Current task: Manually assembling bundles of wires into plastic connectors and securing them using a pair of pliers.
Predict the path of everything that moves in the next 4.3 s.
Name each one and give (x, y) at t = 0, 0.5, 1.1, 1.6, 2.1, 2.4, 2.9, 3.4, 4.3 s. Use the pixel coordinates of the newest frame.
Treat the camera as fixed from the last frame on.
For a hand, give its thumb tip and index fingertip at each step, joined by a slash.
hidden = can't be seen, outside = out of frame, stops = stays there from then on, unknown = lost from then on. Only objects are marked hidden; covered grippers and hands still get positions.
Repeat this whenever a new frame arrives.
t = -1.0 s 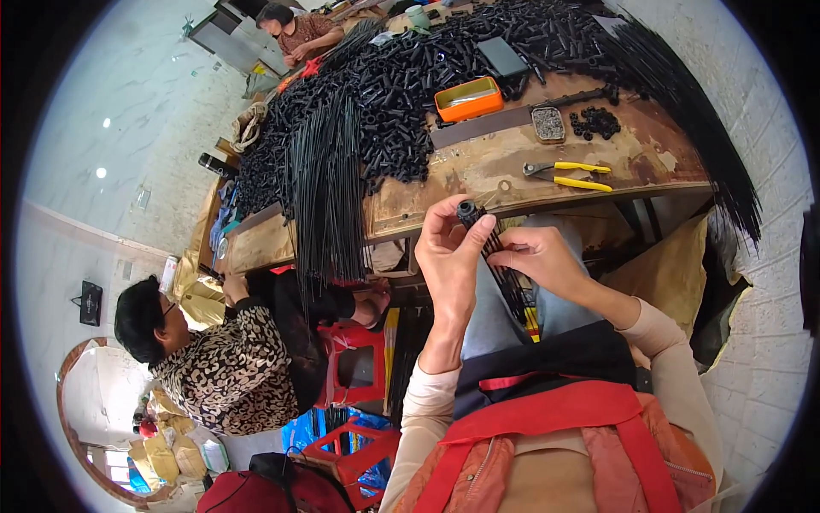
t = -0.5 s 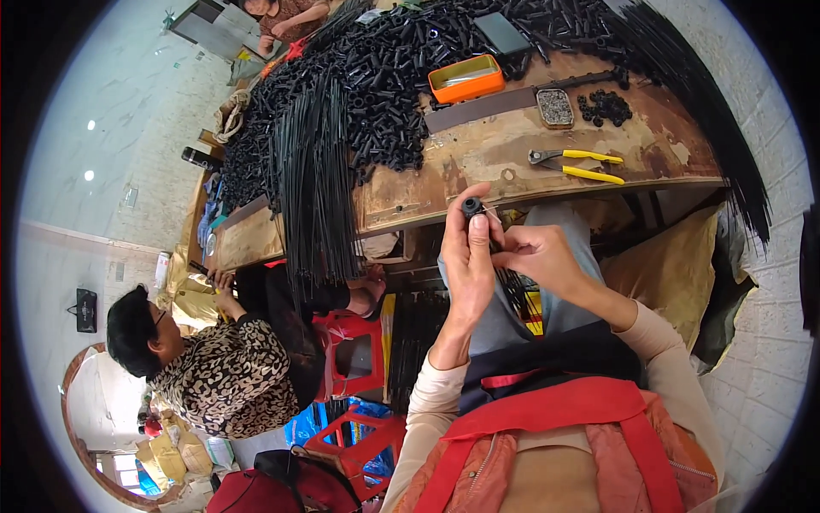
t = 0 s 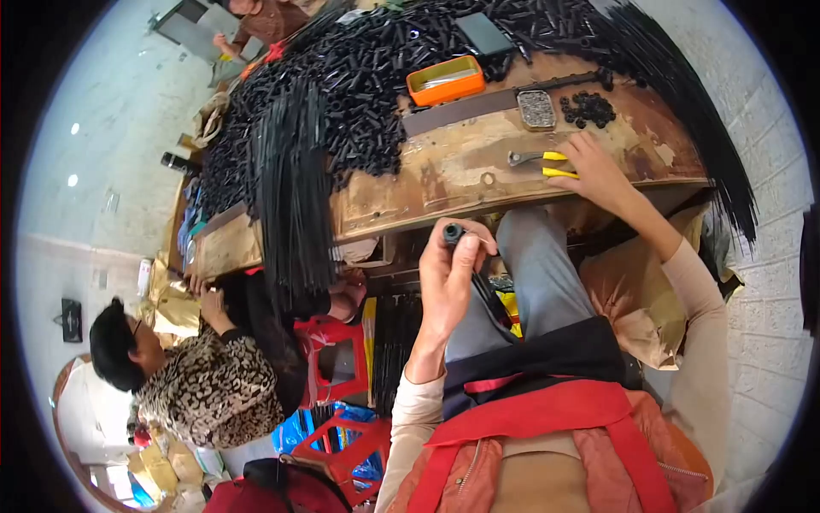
black wire bundle with plastic connector: (478, 280) (479, 310) (482, 320) (495, 334) (497, 327) (494, 325) (488, 312) (489, 307) (487, 272)
yellow-handled pliers: (551, 164) (568, 256) (552, 299) (570, 328) (569, 311) (569, 342) (556, 320) (552, 306) (527, 116)
left hand: (473, 234)/(480, 234) (490, 282)/(480, 261) (508, 316)/(503, 268) (521, 337)/(523, 290) (521, 328)/(521, 277) (517, 344)/(524, 292) (512, 334)/(521, 280) (508, 306)/(498, 290) (488, 244)/(490, 236)
right hand: (558, 179)/(561, 153) (556, 255)/(542, 233) (561, 278)/(531, 255) (573, 331)/(576, 291) (581, 305)/(577, 269) (581, 361)/(573, 329) (568, 340)/(561, 316) (556, 312)/(561, 305) (549, 117)/(542, 111)

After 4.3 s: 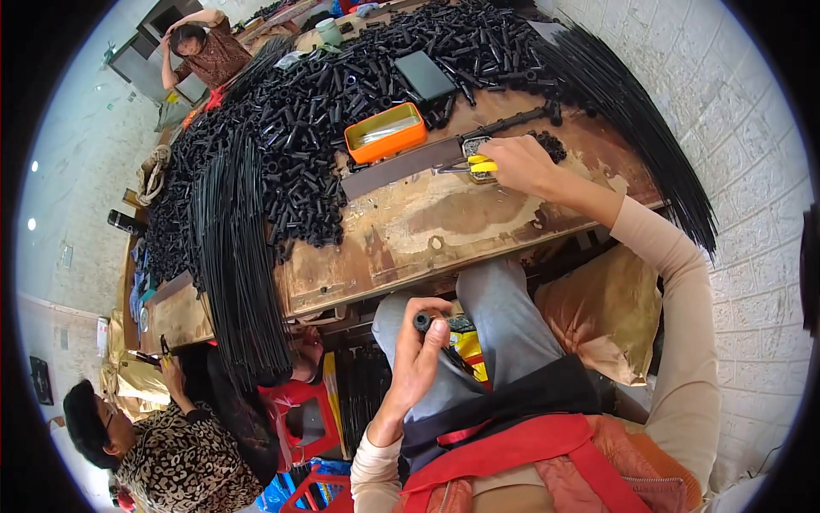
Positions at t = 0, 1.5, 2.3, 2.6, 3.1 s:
black wire bundle with plastic connector: (445, 345) (467, 393) (456, 394) (452, 387) (457, 369)
yellow-handled pliers: (474, 165) (536, 349) (519, 352) (509, 362) (526, 350)
left hand: (443, 318)/(444, 306) (447, 377)/(486, 332) (443, 374)/(472, 329) (435, 369)/(463, 318) (439, 351)/(475, 342)
right hand: (496, 162)/(488, 156) (497, 360)/(495, 355) (483, 362)/(480, 356) (475, 365)/(474, 357) (533, 375)/(531, 357)

